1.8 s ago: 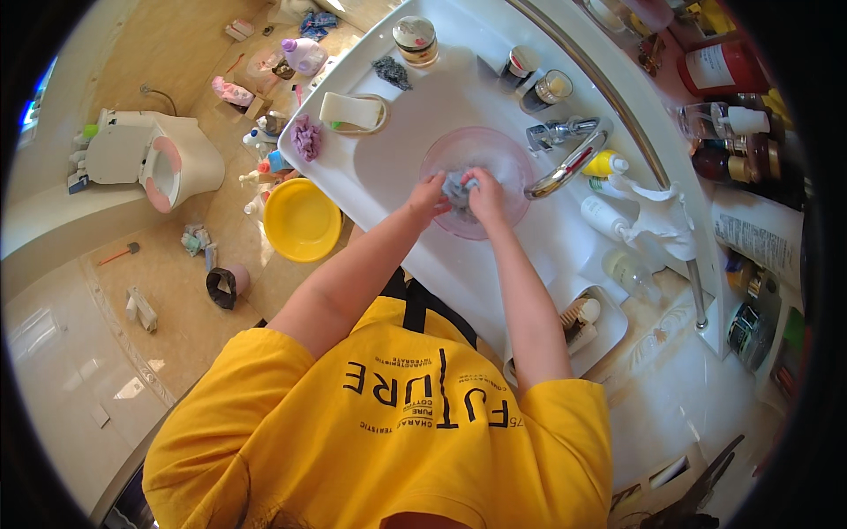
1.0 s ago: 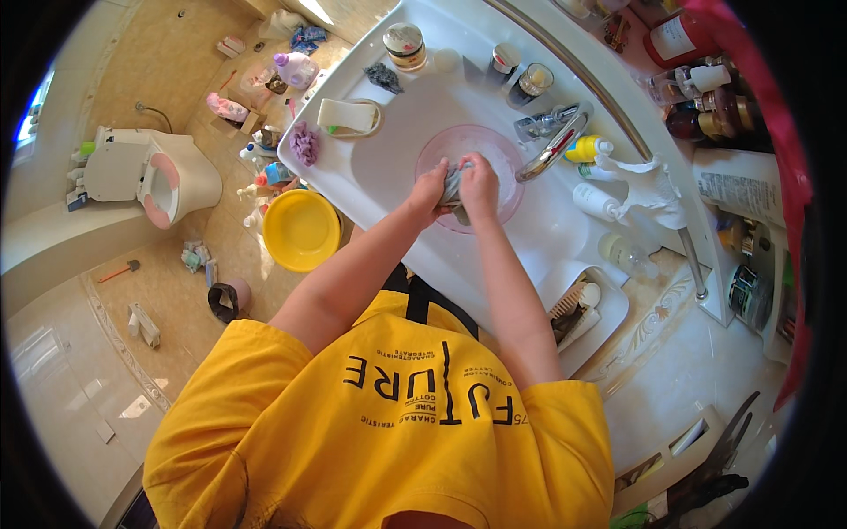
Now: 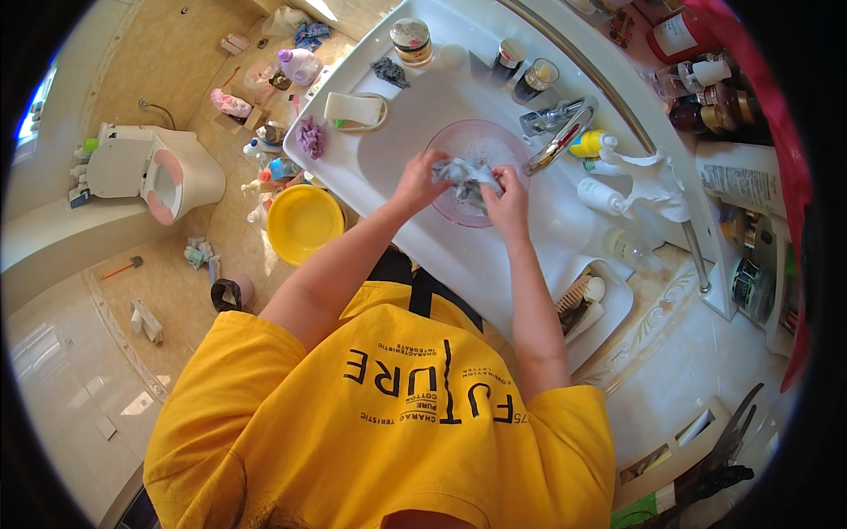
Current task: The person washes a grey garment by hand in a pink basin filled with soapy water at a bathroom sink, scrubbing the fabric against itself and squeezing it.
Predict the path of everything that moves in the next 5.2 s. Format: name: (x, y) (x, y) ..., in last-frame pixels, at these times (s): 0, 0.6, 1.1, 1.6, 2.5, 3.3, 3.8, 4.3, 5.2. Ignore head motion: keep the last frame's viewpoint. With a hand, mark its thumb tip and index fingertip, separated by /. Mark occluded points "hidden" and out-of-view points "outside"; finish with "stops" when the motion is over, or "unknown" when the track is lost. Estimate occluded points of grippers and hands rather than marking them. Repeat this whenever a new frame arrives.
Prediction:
grey garment: (466, 177) (481, 179) (463, 174) (455, 182) (456, 185) (460, 177) (449, 167) (458, 189) (458, 173)
left hand: (449, 179)/(444, 159) (454, 159)/(461, 159) (441, 180)/(443, 182) (436, 172)/(442, 182) (455, 164)/(468, 171) (446, 166)/(446, 176) (448, 146)/(466, 159) (460, 169)/(469, 177) (445, 162)/(451, 177)
right hand: (486, 184)/(495, 172) (503, 195)/(509, 183) (471, 185)/(473, 163) (471, 184)/(472, 170) (467, 160)/(470, 158) (471, 180)/(474, 169) (417, 185)/(428, 187) (468, 155)/(470, 161) (459, 171)/(466, 168)

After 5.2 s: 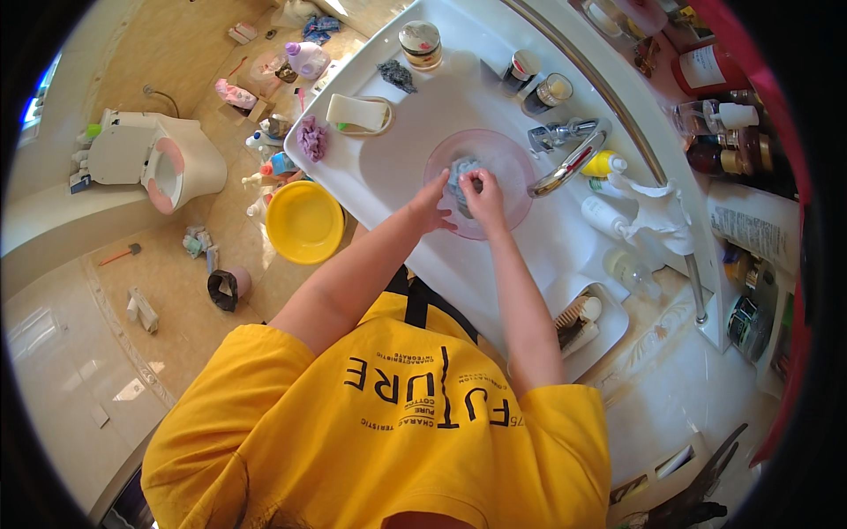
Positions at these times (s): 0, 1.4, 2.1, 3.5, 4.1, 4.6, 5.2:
grey garment: (462, 183) (465, 181) (443, 179) (467, 179) (449, 177) (456, 195) (466, 186)
left hand: (448, 171)/(454, 185) (444, 177)/(442, 185) (447, 151)/(463, 172) (450, 179)/(447, 186) (456, 148)/(462, 173) (452, 173)/(464, 181) (448, 189)/(450, 193)
right hand: (463, 180)/(470, 178) (478, 212)/(474, 195) (429, 198)/(441, 200) (480, 187)/(487, 183) (420, 194)/(438, 200) (469, 163)/(479, 171) (478, 201)/(484, 191)

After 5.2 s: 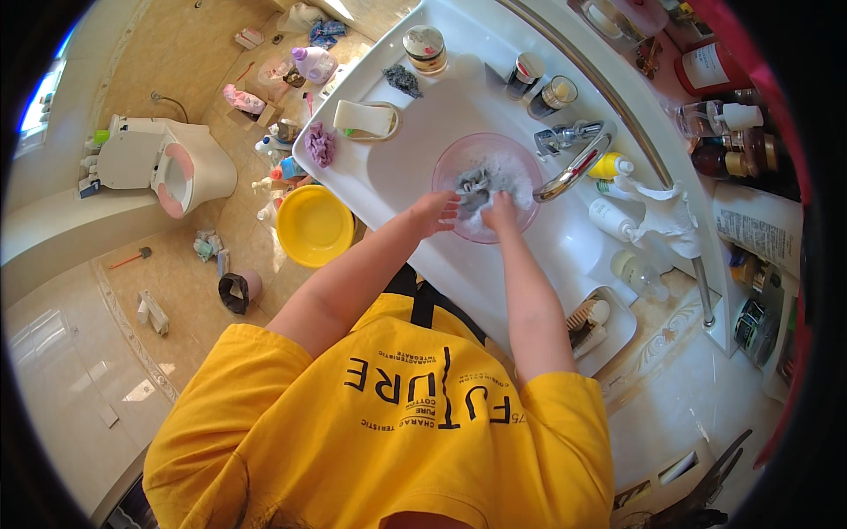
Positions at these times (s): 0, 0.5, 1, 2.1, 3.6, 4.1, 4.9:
grey garment: (475, 190) (447, 187) (457, 178) (485, 198) (491, 208) (485, 195) (472, 193)
left hand: (457, 194)/(460, 198) (457, 156)/(478, 174) (462, 174)/(479, 182) (476, 192)/(493, 170) (467, 177)/(468, 179) (466, 194)/(460, 177) (462, 166)/(483, 179)
right hand: (487, 205)/(494, 195) (431, 202)/(447, 208) (455, 184)/(466, 180) (490, 207)/(504, 206) (528, 229)/(537, 227) (496, 199)/(505, 173) (446, 208)/(459, 205)

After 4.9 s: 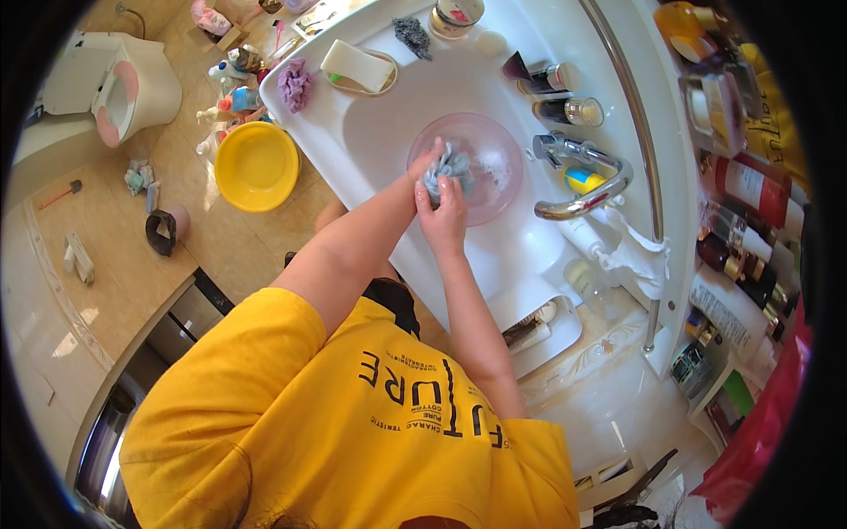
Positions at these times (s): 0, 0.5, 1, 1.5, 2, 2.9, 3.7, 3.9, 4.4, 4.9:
grey garment: (447, 171) (453, 191) (443, 169) (444, 162) (441, 167) (448, 168) (424, 167) (436, 168) (457, 164) (453, 160)
left hand: (440, 138)/(458, 155) (445, 162)/(457, 172) (430, 154)/(421, 163) (425, 139)/(409, 145) (429, 141)/(424, 151) (430, 160)/(443, 167) (423, 146)/(442, 160) (428, 149)/(448, 162) (436, 158)/(444, 163) (446, 146)/(435, 150)
right hand: (422, 184)/(435, 183) (466, 162)/(466, 169) (452, 199)/(452, 175) (454, 173)/(468, 156) (436, 165)/(445, 159) (467, 148)/(476, 146) (404, 182)/(415, 180) (408, 177)/(420, 177) (470, 150)/(481, 141) (451, 162)/(462, 151)

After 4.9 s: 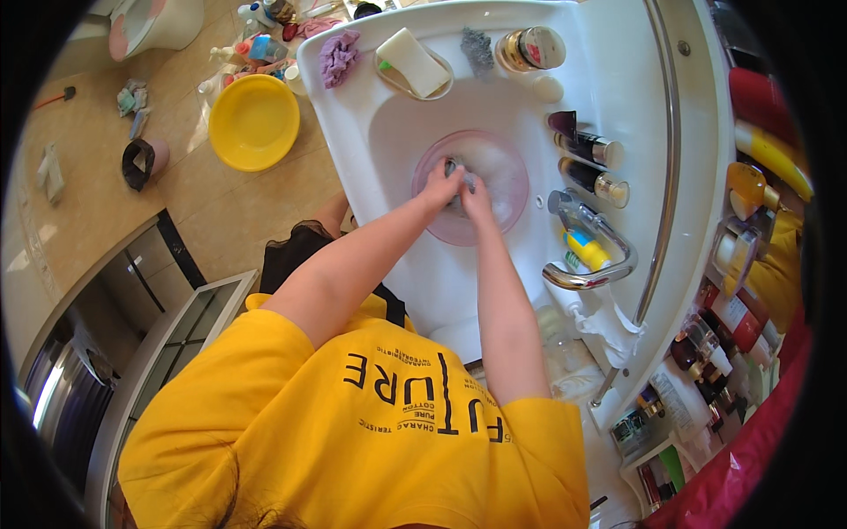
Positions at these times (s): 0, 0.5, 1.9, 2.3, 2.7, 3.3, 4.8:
grey garment: (459, 180) (452, 181) (445, 184) (445, 199) (452, 184) stops
left hand: (460, 166)/(444, 164) (449, 158)/(460, 174) (445, 160)/(461, 175) (445, 169)/(447, 184) (447, 174)/(435, 178) (444, 162)/(457, 181) (446, 161)/(458, 181)
right hand: (457, 181)/(469, 173) (429, 186)/(435, 188) (421, 194)/(432, 198) (465, 168)/(462, 175) (451, 197)/(470, 182) (424, 193)/(432, 196) (428, 195)/(436, 197)

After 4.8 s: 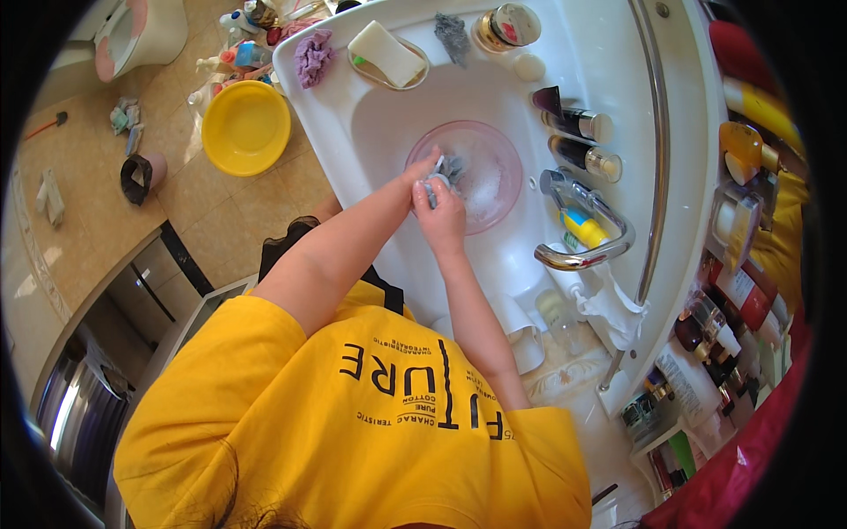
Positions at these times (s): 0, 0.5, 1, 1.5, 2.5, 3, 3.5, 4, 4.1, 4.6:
grey garment: (442, 175) (436, 201) (458, 192) (463, 216) (457, 215) (461, 186) (443, 169) (439, 169) (454, 176) (449, 189)
left hand: (440, 151)/(453, 171) (446, 160)/(458, 173) (433, 172)/(428, 170) (428, 185)/(406, 180) (449, 189)/(447, 192) (439, 190)/(442, 175) (450, 165)/(431, 150) (436, 147)/(451, 170) (443, 148)/(456, 174) (445, 163)/(451, 176)
right hand: (420, 186)/(429, 188) (449, 165)/(450, 172) (501, 202)/(498, 201) (521, 223)/(513, 222) (484, 229)/(496, 216) (481, 223)/(486, 209) (447, 191)/(452, 172) (426, 185)/(432, 184) (427, 189)/(434, 190) (470, 162)/(470, 166)

